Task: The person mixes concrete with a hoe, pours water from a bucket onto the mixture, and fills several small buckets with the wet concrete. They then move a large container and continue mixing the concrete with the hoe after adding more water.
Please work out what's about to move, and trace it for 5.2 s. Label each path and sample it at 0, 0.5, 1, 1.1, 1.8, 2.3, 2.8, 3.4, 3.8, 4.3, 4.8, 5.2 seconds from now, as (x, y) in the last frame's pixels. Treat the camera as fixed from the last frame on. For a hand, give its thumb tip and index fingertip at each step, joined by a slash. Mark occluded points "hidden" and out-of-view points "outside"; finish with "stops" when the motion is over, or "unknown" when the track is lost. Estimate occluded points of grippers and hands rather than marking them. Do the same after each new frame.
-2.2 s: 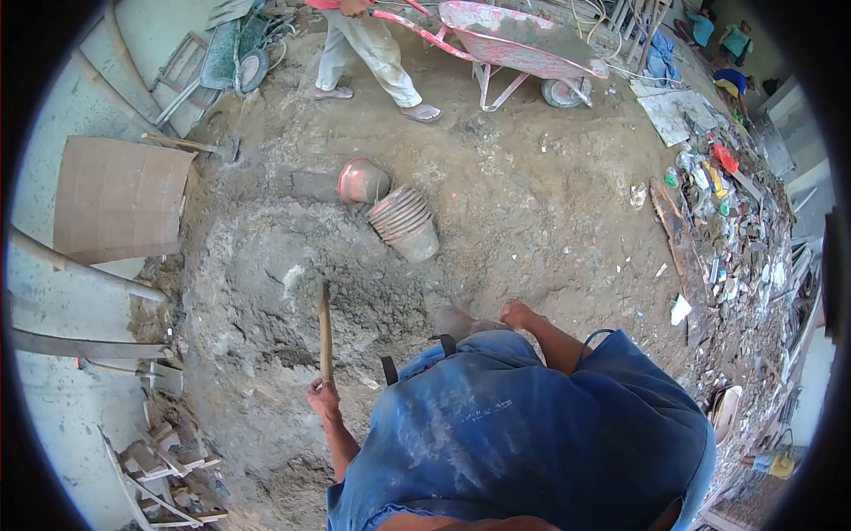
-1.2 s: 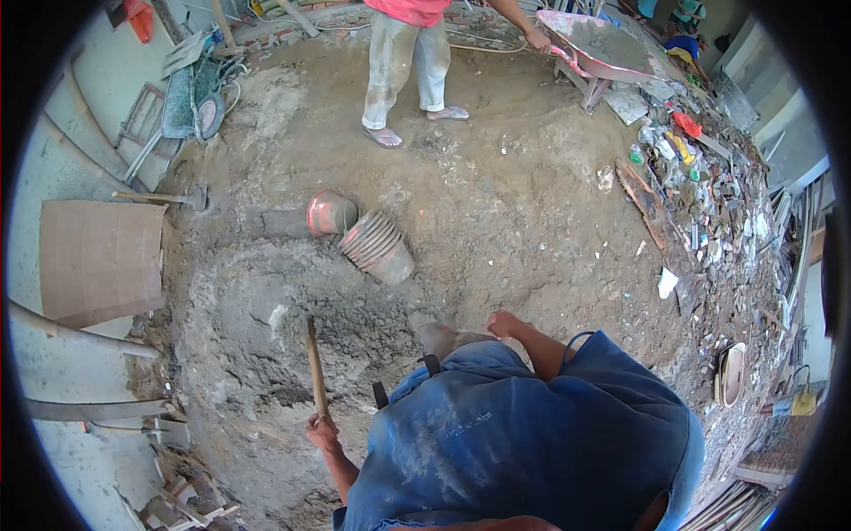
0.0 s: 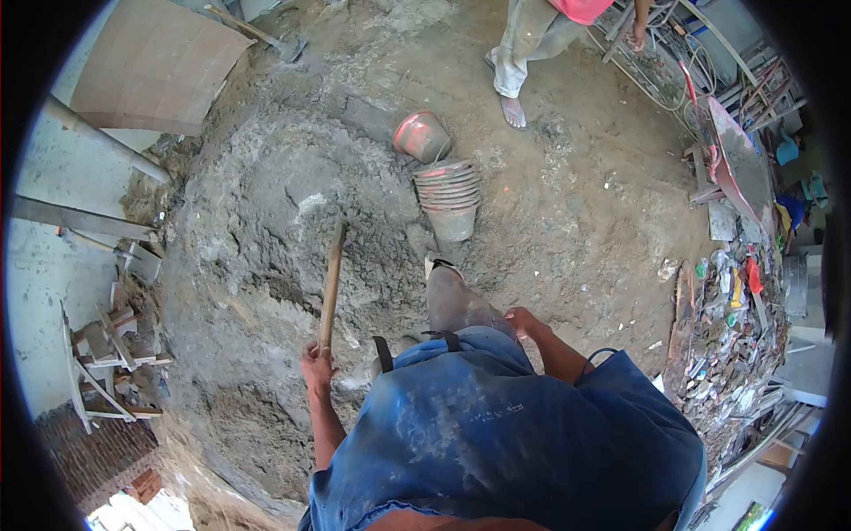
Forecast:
left hand: (326, 345)/(316, 339) (341, 368)/(335, 368) (341, 371)/(338, 372) (342, 371)/(339, 371) (342, 365)/(336, 365) (343, 364)/(338, 365) (353, 380)/(349, 382) (349, 374)/(345, 374) stops
right hand: (505, 322)/(504, 322) (441, 139)/(442, 139) (444, 188)/(447, 189) (445, 195)/(448, 198) (376, 258)/(377, 258) (363, 276)/(366, 274) (435, 217)/(438, 219) (421, 251)/(426, 250) (418, 259)/(420, 260) (429, 254)/(432, 254) (429, 250)/(432, 250) (426, 244)/(430, 245)

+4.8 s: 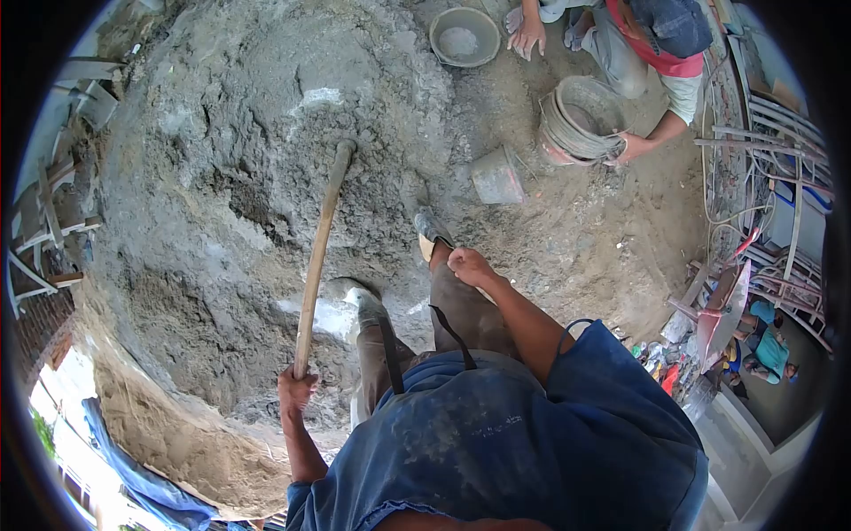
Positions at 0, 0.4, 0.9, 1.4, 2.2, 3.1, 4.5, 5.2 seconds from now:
wooden-handled hoe: (320, 242) (321, 243) (319, 245) (304, 285) (312, 276) (319, 263) (317, 273) (309, 264)
left hand: (315, 373)/(310, 368) (316, 372)/(311, 367) (313, 371)/(308, 365) (311, 377)/(305, 367) (312, 363)/(307, 359) (314, 363)/(305, 357) (305, 350)/(306, 351) (313, 371)/(304, 362)
right hand: (448, 259)/(449, 257) (449, 251)/(451, 251) (450, 253)/(451, 253) (345, 264)/(344, 247) (529, 280)/(525, 276) (495, 263)/(492, 258) (471, 311)/(468, 306) (474, 219)/(470, 217)

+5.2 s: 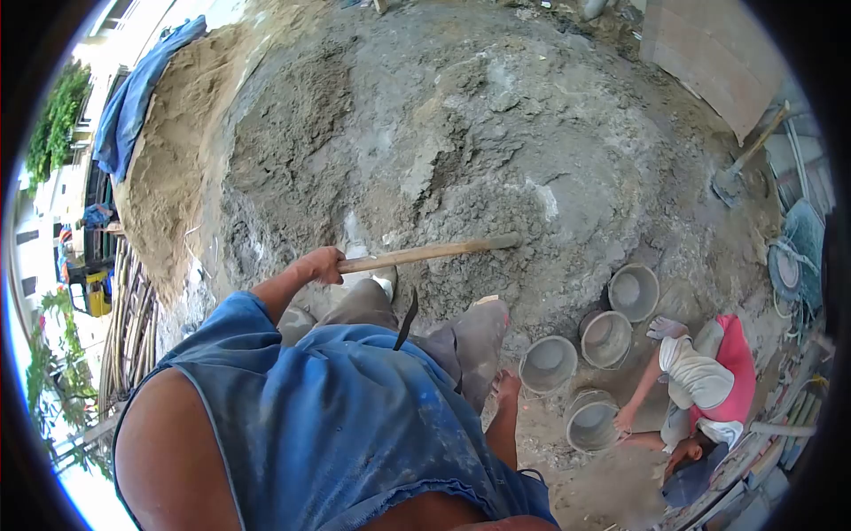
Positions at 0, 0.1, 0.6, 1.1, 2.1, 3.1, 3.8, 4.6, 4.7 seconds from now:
wooden-handled hoe: (432, 251) (430, 252) (421, 252) (403, 276) (470, 256) (535, 256) (441, 293) (485, 221) (469, 235)
left hand: (339, 278)/(341, 267) (338, 279)/(340, 267) (339, 287)/(341, 275) (322, 316)/(324, 307) (380, 366)/(382, 362) (421, 315)/(428, 310) (270, 336)/(275, 331) (406, 288)/(408, 282) (376, 308)/(378, 304)
right hand: (501, 367)/(500, 362) (523, 356)/(523, 350) (489, 265)/(488, 267) (440, 253)/(438, 260) (457, 247)/(458, 251) (548, 228)/(547, 235) (397, 263)/(399, 270) (501, 197)/(501, 199) (475, 218)/(475, 220)

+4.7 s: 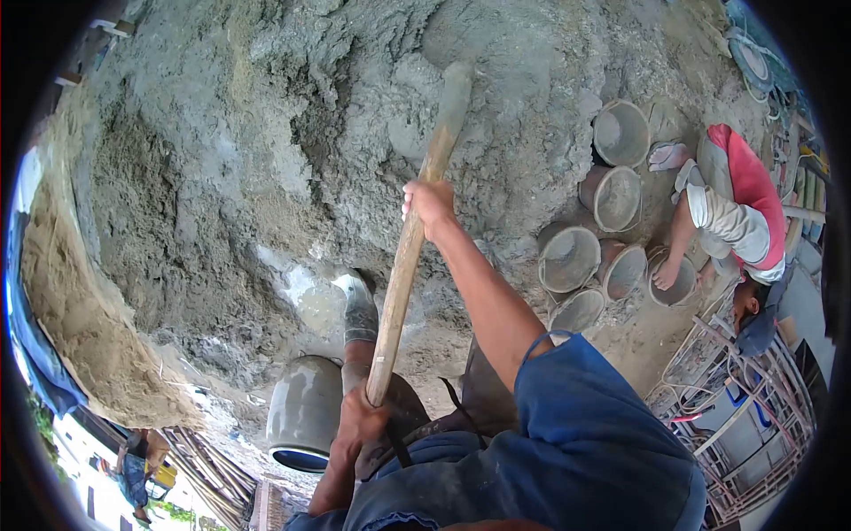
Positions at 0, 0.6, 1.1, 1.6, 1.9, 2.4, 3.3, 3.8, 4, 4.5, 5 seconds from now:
wooden-handled hoe: (418, 219) (424, 231) (433, 308) (492, 138) (406, 253) (596, 255) (609, 238) (583, 193) (425, 220) (607, 311) (680, 316)
left hand: (387, 402)/(382, 389) (361, 383)/(358, 365) (315, 490)/(315, 477) (419, 304)/(417, 289) (391, 424)/(379, 404) (704, 481)/(675, 371) (471, 279)/(477, 261) (425, 331)/(422, 315) (410, 389)/(394, 363) outside/(680, 436) (655, 501)/(666, 404)
right hand: (405, 184)/(408, 187) (428, 175)/(431, 179) (378, 323)/(389, 323) (495, 73)/(500, 78) (401, 189)/(404, 191) (516, 160)/(524, 168) (618, 218)/(618, 222) (590, 156)/(592, 159) (418, 147)/(423, 150) (549, 187)/(554, 197) (667, 244)/(666, 250)

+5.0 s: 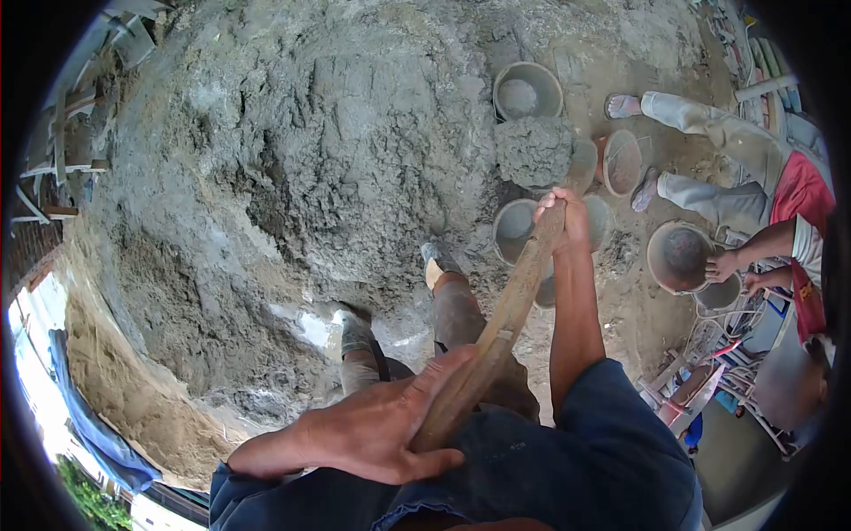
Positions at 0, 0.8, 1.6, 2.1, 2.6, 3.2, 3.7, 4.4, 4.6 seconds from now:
wooden-handled hoe: (535, 259) (385, 188) (362, 276) (434, 260) (540, 169) (467, 184) (361, 275) (357, 280) (416, 253)
left hand: (459, 454)/(465, 353) (363, 331)/(355, 316) (355, 394)/(346, 375) (478, 460)/(461, 326) (495, 383)/(462, 291) (406, 329)/(397, 316) (356, 424)/(350, 413) (354, 417)/(344, 355) (443, 439)/(450, 329)
right hand: (550, 187)/(552, 194) (380, 140)/(386, 142) (362, 223)/(365, 225) (393, 191)/(400, 195) (535, 116)/(538, 122) (451, 152)/(464, 146) (339, 283)/(344, 282) (350, 221)/(354, 226) (391, 186)/(396, 192)

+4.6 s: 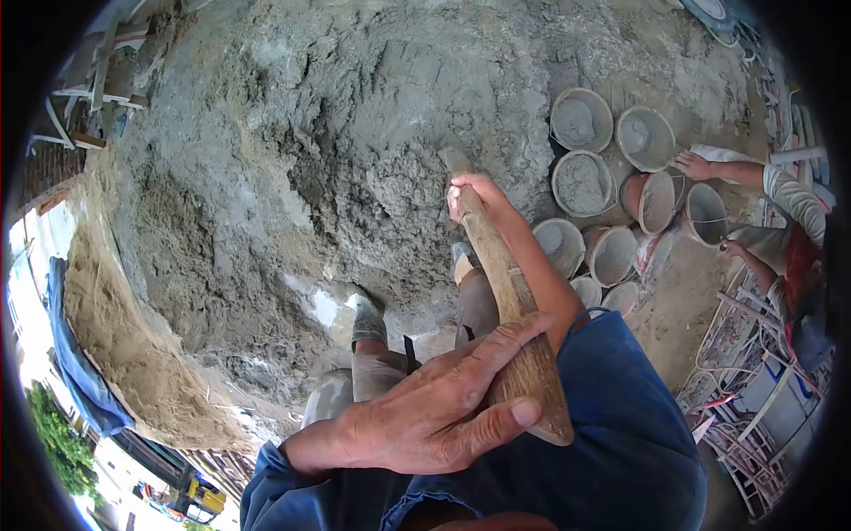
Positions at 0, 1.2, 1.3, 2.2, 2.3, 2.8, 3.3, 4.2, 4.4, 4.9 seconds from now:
wooden-handled hoe: (487, 242) (445, 231) (392, 279) (393, 275) (413, 262) (380, 297) (607, 269) (634, 202) (621, 216) (526, 235)
left hand: (539, 412)/(535, 312) (405, 369)/(403, 352) (359, 399)/(357, 384) (359, 435)/(362, 418) (364, 425)/(369, 405) (354, 412)/(354, 385) (695, 437)/(697, 332) (503, 247)/(507, 227) (474, 319)/(477, 297) (415, 361)/(412, 347)
right hand: (454, 177)/(459, 183) (451, 176)/(455, 179) (398, 235)/(402, 234) (376, 280)/(380, 280) (392, 266)/(396, 266) (384, 252)/(387, 251) (549, 210)/(552, 214) (651, 179)/(654, 180) (621, 198)/(626, 197) (524, 208)/(529, 209)

